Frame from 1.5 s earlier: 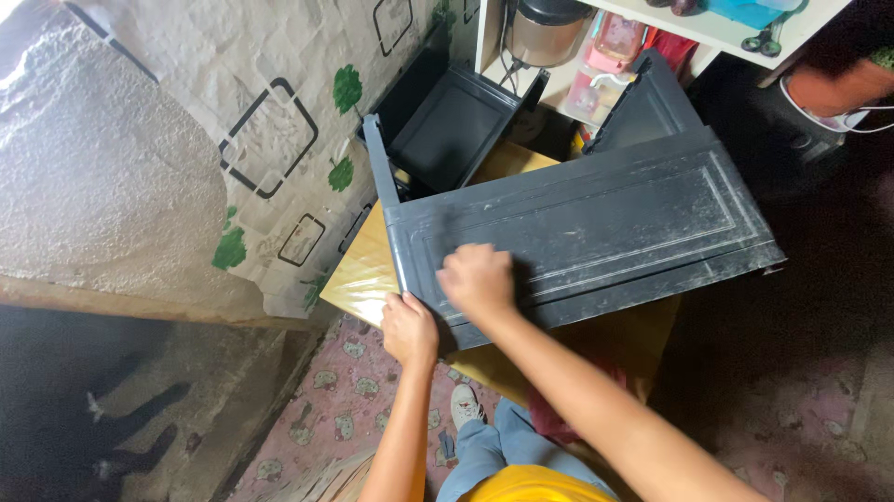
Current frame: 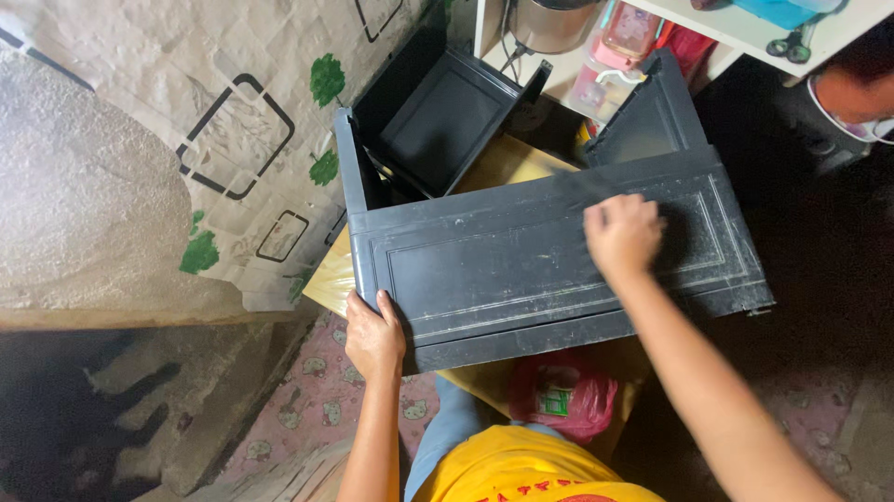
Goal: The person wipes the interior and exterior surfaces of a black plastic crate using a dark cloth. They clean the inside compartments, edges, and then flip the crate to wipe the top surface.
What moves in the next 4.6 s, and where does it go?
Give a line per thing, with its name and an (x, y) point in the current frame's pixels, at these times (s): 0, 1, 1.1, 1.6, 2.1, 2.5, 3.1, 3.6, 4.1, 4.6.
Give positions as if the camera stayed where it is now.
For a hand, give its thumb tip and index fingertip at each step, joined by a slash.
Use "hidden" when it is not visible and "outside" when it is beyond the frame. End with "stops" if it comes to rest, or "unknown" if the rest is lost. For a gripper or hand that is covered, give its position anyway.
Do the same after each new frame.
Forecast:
large black plastic crate: (548, 251) (542, 251) (542, 251) (546, 247) (545, 254) (549, 256) (549, 249) (548, 253) (528, 247) (513, 256)
dark cloth: (657, 231) (539, 231) (465, 246) (693, 194) (462, 234) (577, 235) (513, 222) (527, 219) (693, 215) (504, 212)
left hand: (381, 292)/(357, 294) (373, 280)/(356, 296) (373, 280)/(356, 296) (375, 276)/(360, 294) (373, 274)/(363, 293) (374, 273)/(363, 292) (377, 275)/(366, 291) (381, 275)/(362, 288) (360, 264)/(343, 278) (332, 260)/(316, 274)
right hand: (590, 211)/(603, 214) (497, 266)/(509, 257) (428, 284)/(442, 269) (653, 210)/(676, 212) (433, 270)/(448, 261) (549, 237)/(567, 239) (504, 257)/(504, 239) (533, 245)/(529, 221) (685, 192)/(712, 191) (482, 227)/(496, 200)

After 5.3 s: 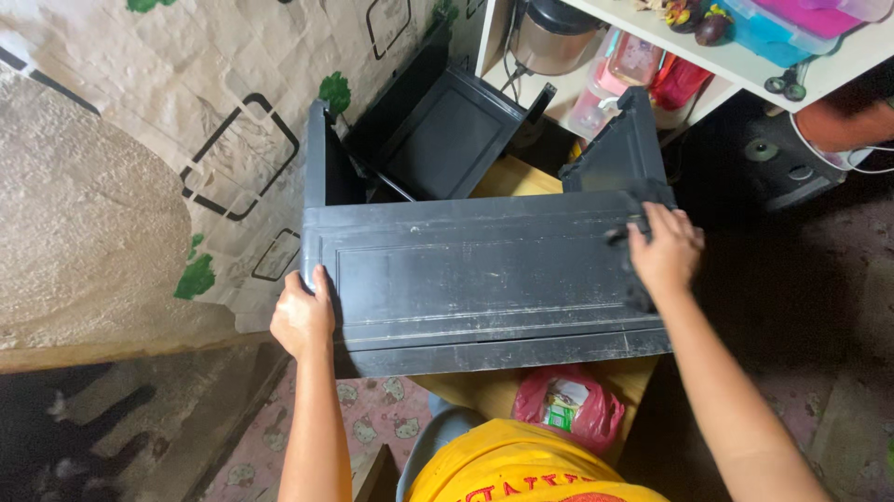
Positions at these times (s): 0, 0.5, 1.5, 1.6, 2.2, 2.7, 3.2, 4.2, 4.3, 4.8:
dark cloth: (643, 237) (416, 231) (558, 216) (480, 224) (484, 227) (661, 259) (560, 287) (435, 296) (493, 291) (341, 293)
left hand: (319, 267)/(301, 279) (316, 269)/(299, 283) (320, 267)/(302, 281) (319, 270)/(302, 285) (312, 270)/(295, 282) (314, 265)/(296, 280) (506, 253)/(481, 229) (479, 261)/(475, 259) (550, 270)/(546, 264) (371, 249)/(342, 247)
right hand: (627, 227)/(641, 207) (401, 258)/(409, 223) (530, 221)/(546, 200) (460, 236)/(472, 206) (475, 238)/(484, 211) (643, 227)/(621, 213) (652, 240)/(668, 225) (651, 254)/(684, 238) stops

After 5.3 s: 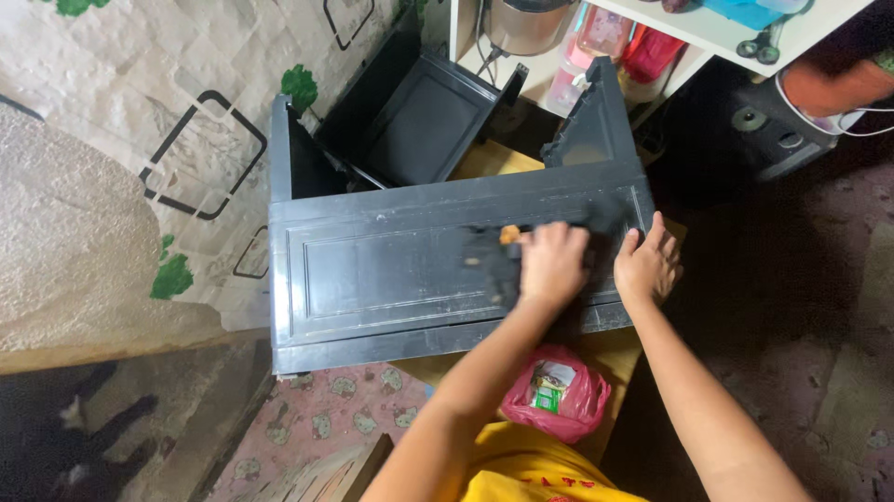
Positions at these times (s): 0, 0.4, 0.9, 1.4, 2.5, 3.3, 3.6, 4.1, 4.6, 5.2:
large black plastic crate: (464, 252) (467, 254) (467, 252) (464, 254) (462, 243) (462, 243) (466, 241) (464, 242) (482, 262) (464, 240)
dark cloth: (528, 257) (354, 235) (391, 256) (356, 243) (302, 321) (491, 299) (306, 328) (507, 331) (636, 331) (594, 303)
left hand: (578, 261)/(578, 239) (383, 214)/(380, 190) (433, 227)/(424, 201) (401, 227)/(381, 183) (351, 299)/(319, 297) (504, 313)/(506, 287) (344, 326)/(314, 305) (565, 355)/(546, 327) (648, 302)/(641, 289) (293, 280)/(267, 305)
right hand: (632, 235)/(662, 215) (632, 232)/(662, 213) (632, 233)/(662, 214) (631, 232)/(660, 214) (625, 227)/(654, 208) (623, 226)/(651, 207) (627, 226)/(656, 207) (623, 223)/(651, 203) (652, 286)/(640, 261) (581, 298)/(596, 282)

